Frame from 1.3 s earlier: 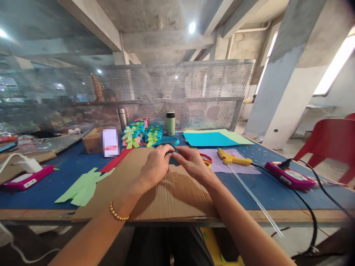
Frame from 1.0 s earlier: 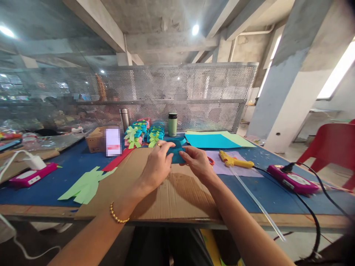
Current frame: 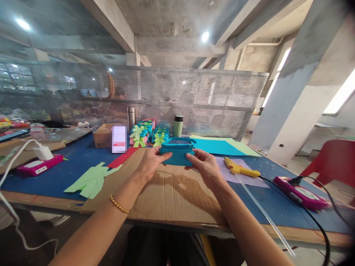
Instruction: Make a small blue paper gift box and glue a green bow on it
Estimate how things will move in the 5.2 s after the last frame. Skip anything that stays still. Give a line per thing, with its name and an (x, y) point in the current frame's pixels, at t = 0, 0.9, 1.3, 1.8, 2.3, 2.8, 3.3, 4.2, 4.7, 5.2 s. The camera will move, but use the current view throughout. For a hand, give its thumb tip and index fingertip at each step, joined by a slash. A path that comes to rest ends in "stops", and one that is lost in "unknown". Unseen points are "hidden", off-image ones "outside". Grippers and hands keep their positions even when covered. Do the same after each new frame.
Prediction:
small blue paper gift box: (177, 154) (174, 163) (173, 164) (177, 169) (176, 168) stops
left hand: (174, 153)/(171, 152) (175, 159)/(173, 154) (174, 161)/(171, 157) (179, 172)/(178, 165) (181, 172)/(178, 166) (181, 174)/(178, 168) (174, 171)/(174, 168) (177, 173)/(175, 169) (179, 168)/(176, 167) (178, 168)/(175, 168)
right hand: (186, 154)/(184, 154) (180, 158)/(180, 162) (188, 151)/(184, 151) (179, 159)/(175, 158) (179, 159)/(176, 157) (179, 159)/(178, 158) (179, 160)/(178, 160) (180, 158)/(179, 158) (180, 158)/(179, 157) (180, 157)/(179, 160)

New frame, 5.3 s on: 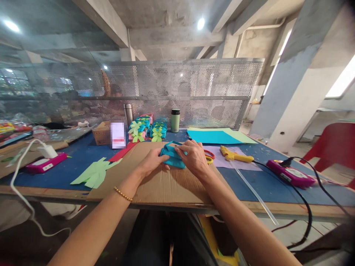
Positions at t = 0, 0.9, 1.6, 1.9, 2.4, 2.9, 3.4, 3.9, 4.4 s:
small blue paper gift box: (172, 156) (169, 155) (168, 156) (168, 155) (168, 156) (173, 148) (174, 149) (172, 149) (171, 151)
left hand: (174, 157)/(172, 158) (173, 156)/(171, 154) (173, 156)/(171, 152) (173, 155)/(172, 151) (172, 150)/(173, 146) (168, 147)/(170, 140) (168, 145)/(171, 142) (167, 144)/(169, 143) (165, 144)/(167, 144)
right hand: (176, 148)/(176, 151) (172, 153)/(172, 152) (170, 154)/(169, 152) (170, 154)/(171, 155) (171, 155)/(166, 149) (184, 139)/(179, 144) (178, 146)/(176, 144) (179, 143)/(176, 145) (185, 140)/(183, 138)

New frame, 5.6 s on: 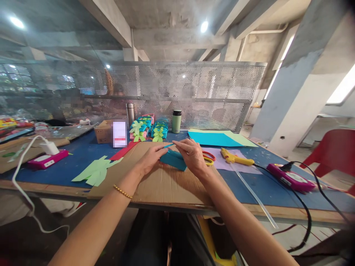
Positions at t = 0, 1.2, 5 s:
small blue paper gift box: (173, 159) (173, 152) (162, 147)
left hand: (172, 149)/(174, 149) (168, 146)/(167, 144) (95, 166)/(100, 162)
right hand: (177, 145)/(170, 142) (189, 138)/(185, 135) (183, 146)/(180, 145)

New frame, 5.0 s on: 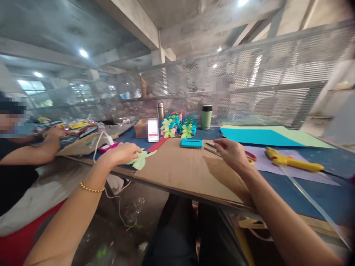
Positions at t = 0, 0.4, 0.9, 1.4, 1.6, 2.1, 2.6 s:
green paper bow cutout: (141, 157) (140, 157) (142, 157) (155, 141) (181, 139) (204, 144) (202, 167)
left hand: (137, 155)/(141, 153) (130, 168)/(136, 158) (132, 160)/(139, 161) (148, 141)/(148, 144) (170, 140)/(168, 143) (191, 145)/(190, 148) (202, 172)/(199, 175)
right hand: (215, 144)/(211, 142) (213, 146)/(209, 145) (211, 148)/(209, 151) (212, 149)/(210, 153) (214, 148)/(210, 149) (211, 145)/(207, 144) (215, 140)/(216, 137)

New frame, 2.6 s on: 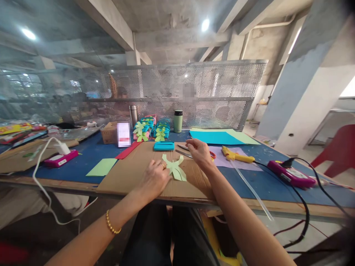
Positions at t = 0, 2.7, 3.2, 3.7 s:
yellow hot glue gun: (234, 155) hidden (211, 149) (196, 163)
left hand: (172, 174)/(170, 176) (167, 177)/(171, 170) (167, 178)/(170, 171) (172, 184)/(173, 172)

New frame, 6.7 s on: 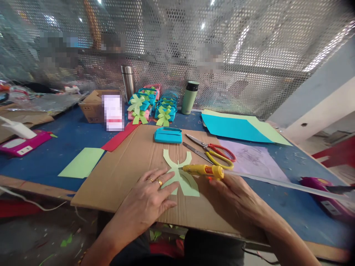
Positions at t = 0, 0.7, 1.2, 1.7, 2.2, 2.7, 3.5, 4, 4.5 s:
left hand: (175, 200)/(180, 185) (173, 194)/(179, 185) (169, 155)/(160, 157) (167, 155)/(166, 155) (166, 155)/(170, 151) (172, 155)/(172, 151) (174, 157)/(176, 161) (172, 161)/(177, 167) (171, 161)/(179, 166)

